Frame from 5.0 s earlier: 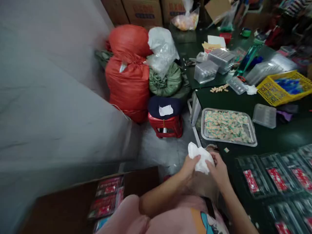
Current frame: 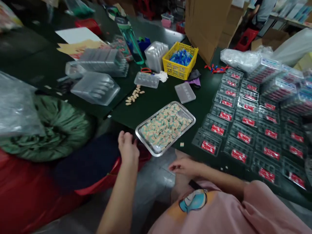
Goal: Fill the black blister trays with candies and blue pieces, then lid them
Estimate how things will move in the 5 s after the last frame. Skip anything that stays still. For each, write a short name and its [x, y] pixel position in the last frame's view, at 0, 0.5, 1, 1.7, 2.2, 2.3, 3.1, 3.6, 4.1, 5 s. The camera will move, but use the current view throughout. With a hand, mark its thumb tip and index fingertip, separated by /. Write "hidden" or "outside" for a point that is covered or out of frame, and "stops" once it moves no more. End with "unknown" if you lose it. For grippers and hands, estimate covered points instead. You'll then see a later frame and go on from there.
small stack of beige and green candies: hidden hidden hidden hidden hidden hidden hidden [186, 132] [184, 135] [185, 139]
left hand: [128, 131]/[123, 130] [149, 145]/[141, 142] [154, 152]/[145, 148] [178, 131]/[180, 125] [178, 135]/[180, 129] [179, 134]/[181, 129] [183, 131]/[184, 126] [183, 134]/[184, 128] [182, 137]/[181, 133] [183, 140]/[184, 137]
right hand: [173, 172]/[168, 170] [188, 133]/[187, 133] [183, 145]/[182, 145] [192, 122]/[190, 122] [191, 121]/[189, 120] [191, 122]/[188, 120] [190, 123]/[190, 121] [186, 134]/[183, 129] [186, 137]/[186, 132] [187, 140]/[185, 140]

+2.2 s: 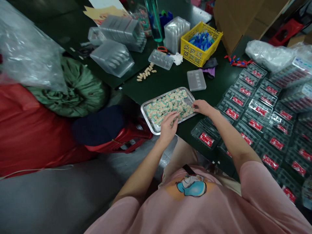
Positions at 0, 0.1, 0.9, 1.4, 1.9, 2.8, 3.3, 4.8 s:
small stack of beige and green candies: hidden hidden hidden [185, 117] [183, 120] [183, 124] [207, 124] [197, 131]
left hand: [178, 119]/[180, 114] [179, 119]/[182, 114] [184, 117]/[186, 113] [182, 119]/[184, 114] [181, 122]/[181, 118] [181, 125]/[183, 123] [187, 132]/[188, 127] [195, 134]/[198, 132]
right hand: [194, 111]/[192, 109] [194, 111]/[191, 109] [193, 111]/[193, 109] [185, 120]/[183, 115] [185, 123]/[185, 118] [185, 125]/[184, 125] [206, 126]/[207, 122] [199, 130]/[198, 130]

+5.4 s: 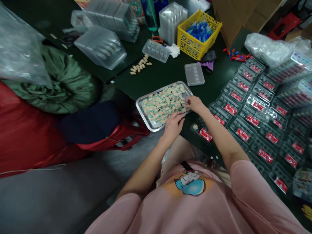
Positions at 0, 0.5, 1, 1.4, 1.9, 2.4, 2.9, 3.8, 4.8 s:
small stack of beige and green candies: hidden hidden hidden [178, 104] [179, 105] [178, 107] hidden hidden [184, 112]
left hand: [183, 119]/[186, 116] [179, 110]/[181, 105] [173, 104]/[174, 102] [176, 106]/[177, 103] [177, 109]/[176, 105] [177, 110]/[176, 105] [171, 109]/[170, 107] [174, 111]/[173, 108] [185, 114]/[183, 110]
right hand: [186, 107]/[186, 104] [187, 106]/[187, 105] [179, 106]/[179, 103] [178, 107]/[178, 104] [181, 104]/[180, 103] [179, 107]/[176, 107] [187, 107]/[188, 106] [189, 101]/[187, 99] [185, 114]/[183, 111]

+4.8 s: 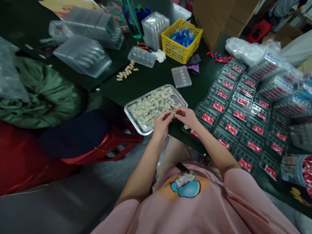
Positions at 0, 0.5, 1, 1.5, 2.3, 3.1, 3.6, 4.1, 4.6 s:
small stack of beige and green candies: [174, 114] [199, 112] [198, 112] hidden hidden hidden hidden [197, 112] [197, 112]
small stack of beige and green candies: hidden hidden hidden hidden hidden hidden hidden [167, 117] [158, 121]
left hand: [174, 115]/[172, 111] [173, 116]/[172, 112] [171, 116]/[170, 113] [168, 116]/[167, 113] [163, 116]/[163, 114] [162, 119]/[162, 115] [168, 119]/[166, 114] [168, 119]/[167, 115] [162, 120]/[161, 118]
right hand: [174, 115]/[172, 112] [201, 112]/[199, 112] [199, 111]/[198, 110] [191, 108]/[189, 107] [179, 109]/[177, 108] [181, 111]/[181, 111] [175, 110]/[174, 110] [168, 117]/[167, 116] [175, 113]/[175, 112]

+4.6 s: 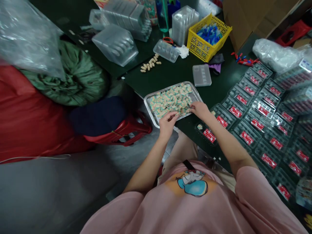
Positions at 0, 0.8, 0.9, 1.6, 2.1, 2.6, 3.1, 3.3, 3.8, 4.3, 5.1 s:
small stack of beige and green candies: [175, 116] [174, 116] [174, 116] [182, 114] [179, 113] [184, 113] [229, 102] [225, 103] stops
left hand: [178, 116]/[178, 113] [178, 116]/[177, 114] [178, 116]/[177, 114] [180, 116]/[180, 113] [178, 116]/[177, 110] [183, 116]/[183, 111] [183, 115]/[183, 110] [184, 115]/[184, 111] [183, 115]/[182, 111] stops
right hand: [190, 110]/[190, 109] [189, 111]/[188, 111] [189, 111]/[188, 110] [183, 112]/[182, 111] [182, 112]/[178, 112] [187, 114]/[185, 112] [232, 102]/[232, 100] [228, 103]/[226, 102] [227, 102]/[225, 100] stops

